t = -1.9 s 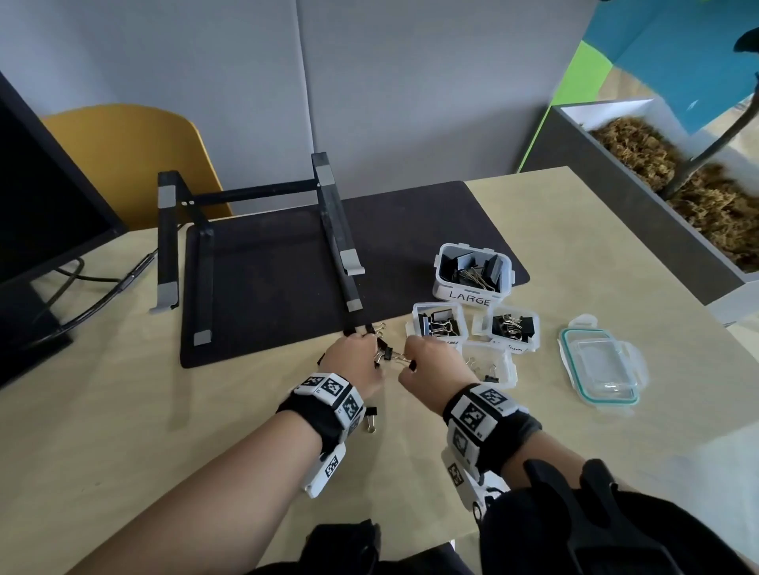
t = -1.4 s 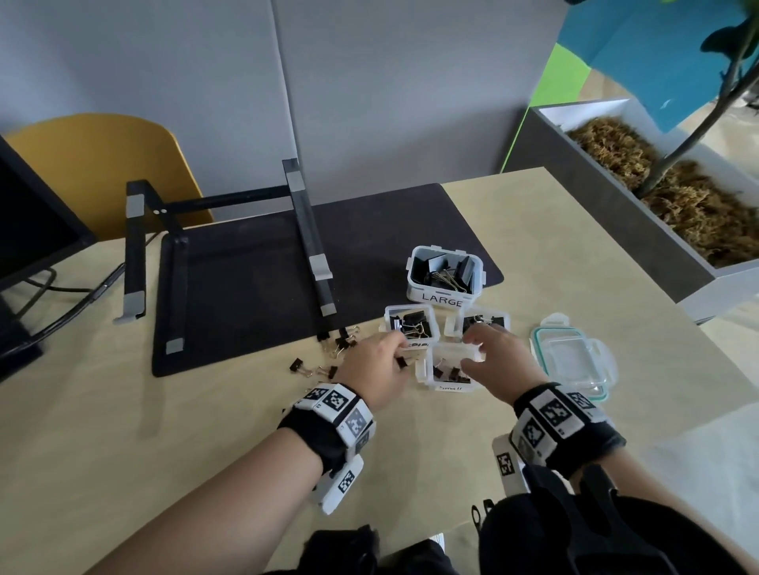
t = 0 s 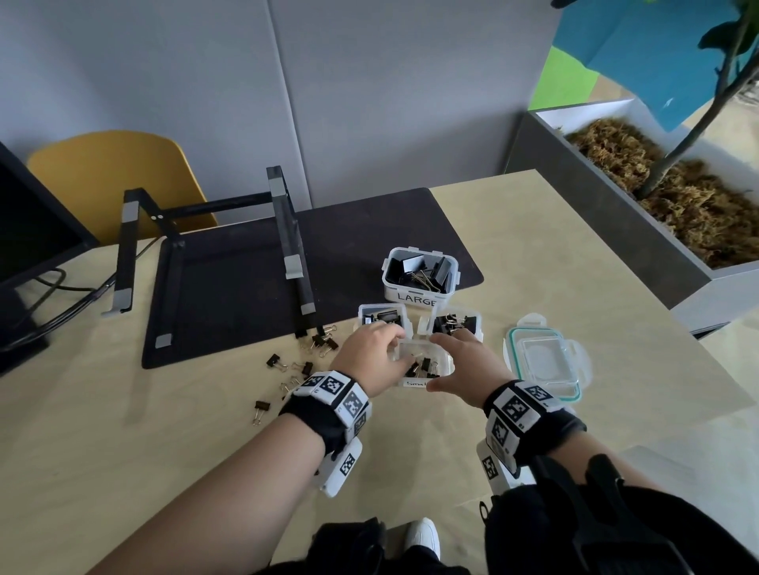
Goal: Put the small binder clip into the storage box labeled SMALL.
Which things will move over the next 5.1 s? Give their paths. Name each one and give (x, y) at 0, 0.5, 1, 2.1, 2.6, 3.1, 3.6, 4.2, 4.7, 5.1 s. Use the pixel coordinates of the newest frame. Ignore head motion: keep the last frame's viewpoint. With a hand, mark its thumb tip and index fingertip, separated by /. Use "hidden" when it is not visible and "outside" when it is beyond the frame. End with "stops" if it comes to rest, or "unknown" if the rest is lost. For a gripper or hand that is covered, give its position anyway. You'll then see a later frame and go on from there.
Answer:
small black binder clip: hidden (340, 352) (363, 357) hidden hidden hidden hidden hidden hidden hidden
small black binder clip: (261, 409) (261, 409) (261, 409) (261, 409) (262, 417) (320, 403) hidden hidden hidden hidden
small black binder clip: (311, 413) (311, 413) (311, 413) (311, 413) (322, 416) (410, 349) hidden hidden hidden hidden
small black binder clip: hidden hidden hidden hidden hidden hidden hidden (292, 392) (302, 395) (331, 379)
small black binder clip: hidden hidden hidden hidden hidden hidden hidden (306, 383) (329, 386) (396, 350)
left hand: (410, 351)/(405, 337) (337, 350)/(332, 343) (360, 356)/(364, 353) (267, 409)/(278, 383) (269, 412)/(274, 408) (322, 400)/(330, 397) (399, 358)/(399, 339) (294, 390)/(288, 378) (298, 394)/(297, 391) (331, 377)/(332, 374)
right hand: (424, 383)/(428, 332) (424, 381)/(427, 331) (425, 380)/(428, 330) (327, 422)/(325, 400) (323, 412)/(324, 409) (406, 354)/(405, 349) (434, 357)/(431, 345) (323, 386)/(316, 369) (329, 380)/(330, 379) (389, 353)/(386, 343)

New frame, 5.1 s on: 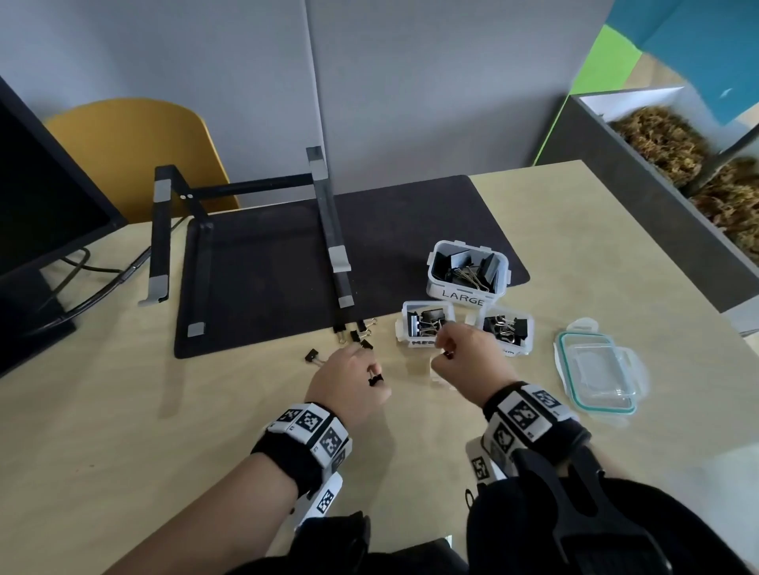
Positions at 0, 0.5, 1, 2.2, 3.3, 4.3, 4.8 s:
small black binder clip: (312, 356) (312, 356) hidden (332, 365) (411, 354) hidden hidden
small black binder clip: (376, 379) (468, 365) hidden hidden hidden hidden hidden
small black binder clip: hidden hidden hidden (351, 364) hidden (367, 366) hidden
left hand: (378, 379)/(378, 374) (475, 362)/(470, 354) (348, 364)/(352, 354) (335, 367)/(341, 363) (415, 352)/(417, 351) (370, 372)/(369, 371) (410, 342)/(409, 331)
right hand: (440, 356)/(436, 345) (482, 363)/(480, 344) (416, 373)/(406, 358) (383, 387)/(379, 385) (459, 379)/(460, 338) stops

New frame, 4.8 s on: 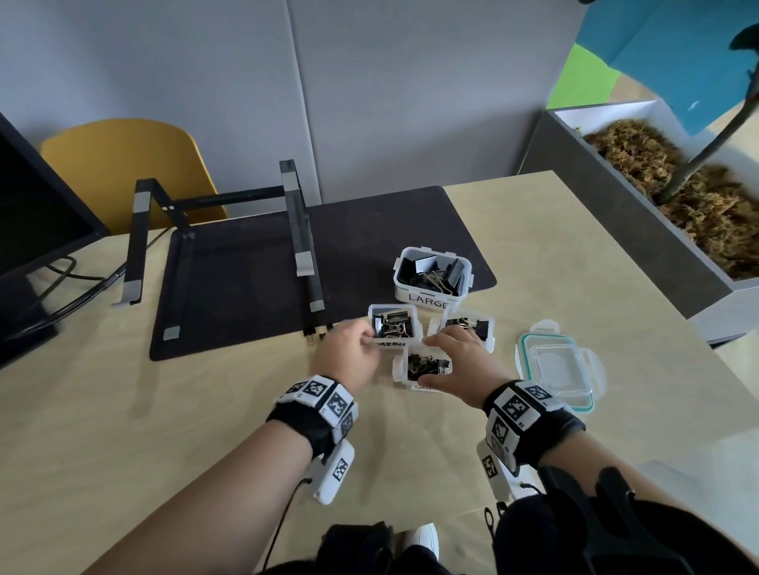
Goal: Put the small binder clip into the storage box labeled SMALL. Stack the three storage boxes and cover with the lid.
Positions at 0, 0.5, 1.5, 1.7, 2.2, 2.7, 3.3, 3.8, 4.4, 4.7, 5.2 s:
small black binder clip: (338, 349) (342, 349) (338, 342) (344, 346) (361, 351) (383, 387) (412, 362) hidden hidden hidden hidden
left hand: (372, 342)/(372, 333) (340, 355)/(338, 343) (337, 349)/(334, 336) (342, 350)/(336, 343) (370, 347)/(361, 348) (385, 388)/(385, 379) (417, 364)/(414, 358) (317, 330)/(323, 322) (301, 339)/(303, 327) (297, 341)/(300, 335) (315, 345)/(322, 342)
right hand: (417, 377)/(422, 338) (418, 376)/(422, 337) (416, 377)/(421, 338) (417, 377)/(422, 337) (417, 377)/(422, 337) (418, 377)/(422, 338) (416, 379)/(422, 339) (396, 349)/(397, 314) (333, 342)/(328, 331) (335, 340)/(329, 332) (345, 357)/(348, 348)

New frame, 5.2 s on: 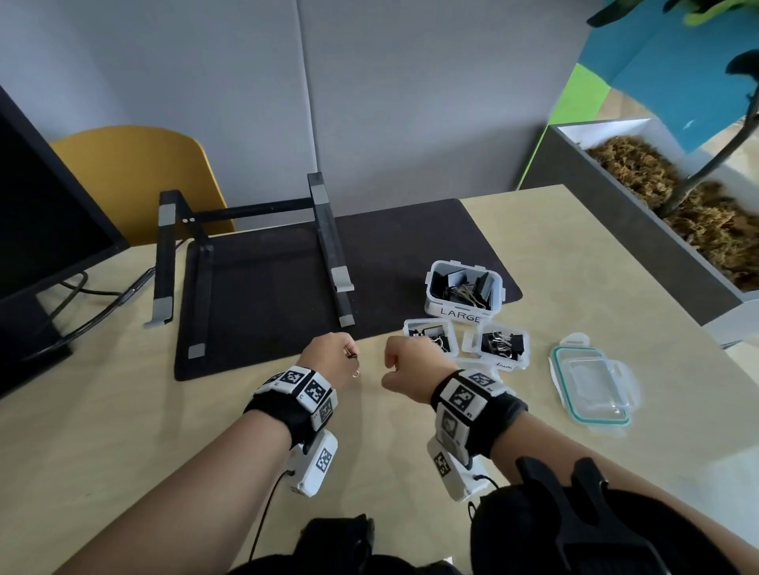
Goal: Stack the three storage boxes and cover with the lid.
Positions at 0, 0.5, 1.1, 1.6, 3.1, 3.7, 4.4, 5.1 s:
clear storage box labeled Medium: (502, 346) (502, 346) (501, 346) (508, 345) (429, 330) stops
small black binder clip: (353, 359) (429, 359) hidden hidden hidden hidden hidden hidden
left hand: (351, 362)/(359, 359) (427, 365)/(434, 363) (424, 351)/(425, 331) (429, 368)/(402, 318) (432, 364)/(419, 340) (403, 370)/(412, 333) (436, 329)/(407, 290) (441, 345)/(428, 308)
right hand: (387, 375)/(388, 364) (492, 356)/(488, 356) (516, 356)/(512, 329) (523, 359)/(519, 327) (447, 348)/(418, 298) (447, 347)/(417, 296) (449, 350)/(432, 309) (458, 318)/(457, 324)

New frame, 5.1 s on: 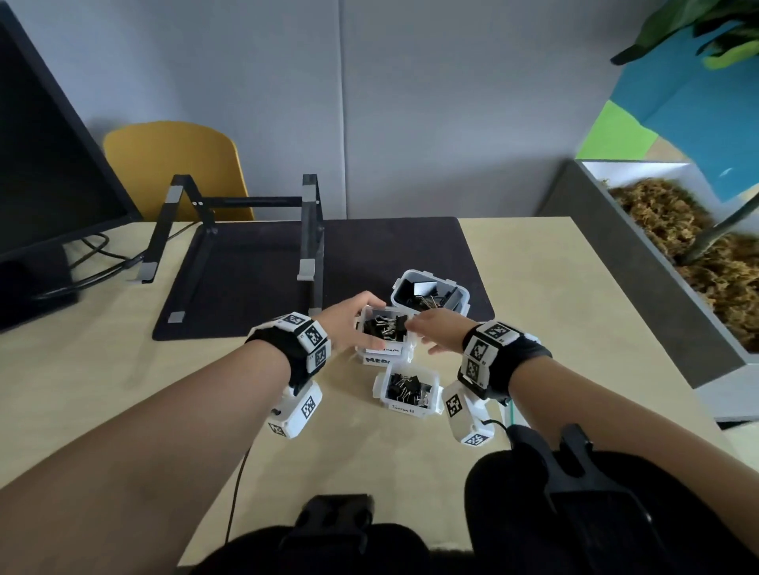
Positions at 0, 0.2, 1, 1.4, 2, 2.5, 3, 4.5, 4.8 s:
clear storage box labeled Small: (408, 390) (408, 390) (408, 390) (408, 390) (408, 390) (420, 374) (383, 311) stops
left hand: (385, 345)/(383, 310) (385, 347)/(383, 311) (385, 345)/(382, 310) (384, 341)/(381, 306) (388, 348)/(383, 311) (376, 361)/(368, 311) (376, 355)/(377, 321) (359, 306)/(367, 309) (387, 321)/(386, 277)
right hand: (408, 323)/(412, 331) (405, 324)/(411, 327) (396, 317)/(398, 327) (400, 319)/(416, 331) (401, 398)/(417, 367) (421, 396)/(415, 349) (382, 335)/(383, 292) stops

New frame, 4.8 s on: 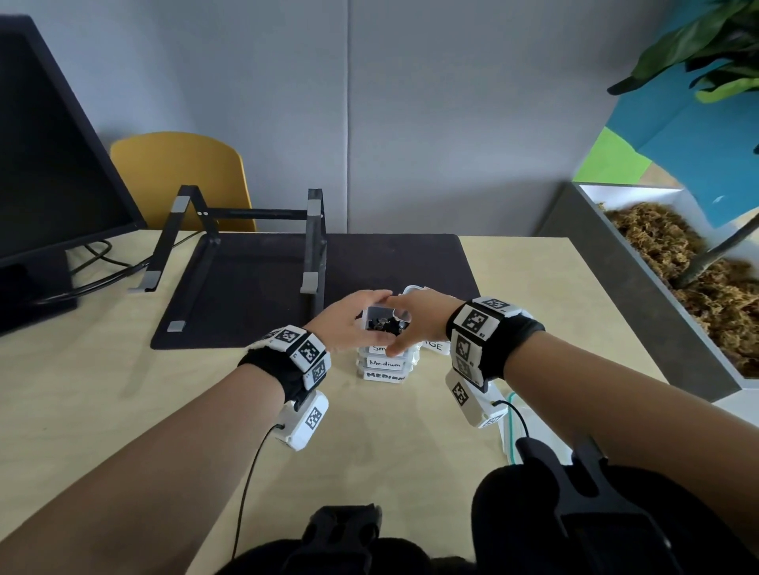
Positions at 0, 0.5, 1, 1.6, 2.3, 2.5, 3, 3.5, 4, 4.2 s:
small clear plastic lid: hidden hidden hidden hidden (531, 435) (531, 435) (531, 435) (535, 424) (445, 295) (416, 306)
left hand: (389, 336)/(389, 292) (397, 337)/(399, 304) (399, 336)/(398, 304) (404, 339)/(403, 304) (401, 351)/(389, 302) (391, 353)/(388, 306) (389, 354)/(391, 304) (390, 356)/(388, 302) (389, 349)/(373, 288) (383, 308)/(381, 296)
right hand: (386, 353)/(380, 304) (400, 328)/(408, 336) (404, 324)/(405, 338) (405, 324)/(412, 333) (508, 404)/(522, 388) (509, 422)/(530, 395) (511, 431)/(530, 402) (518, 405)/(532, 411) (460, 284)/(454, 263) (425, 304)/(430, 285)

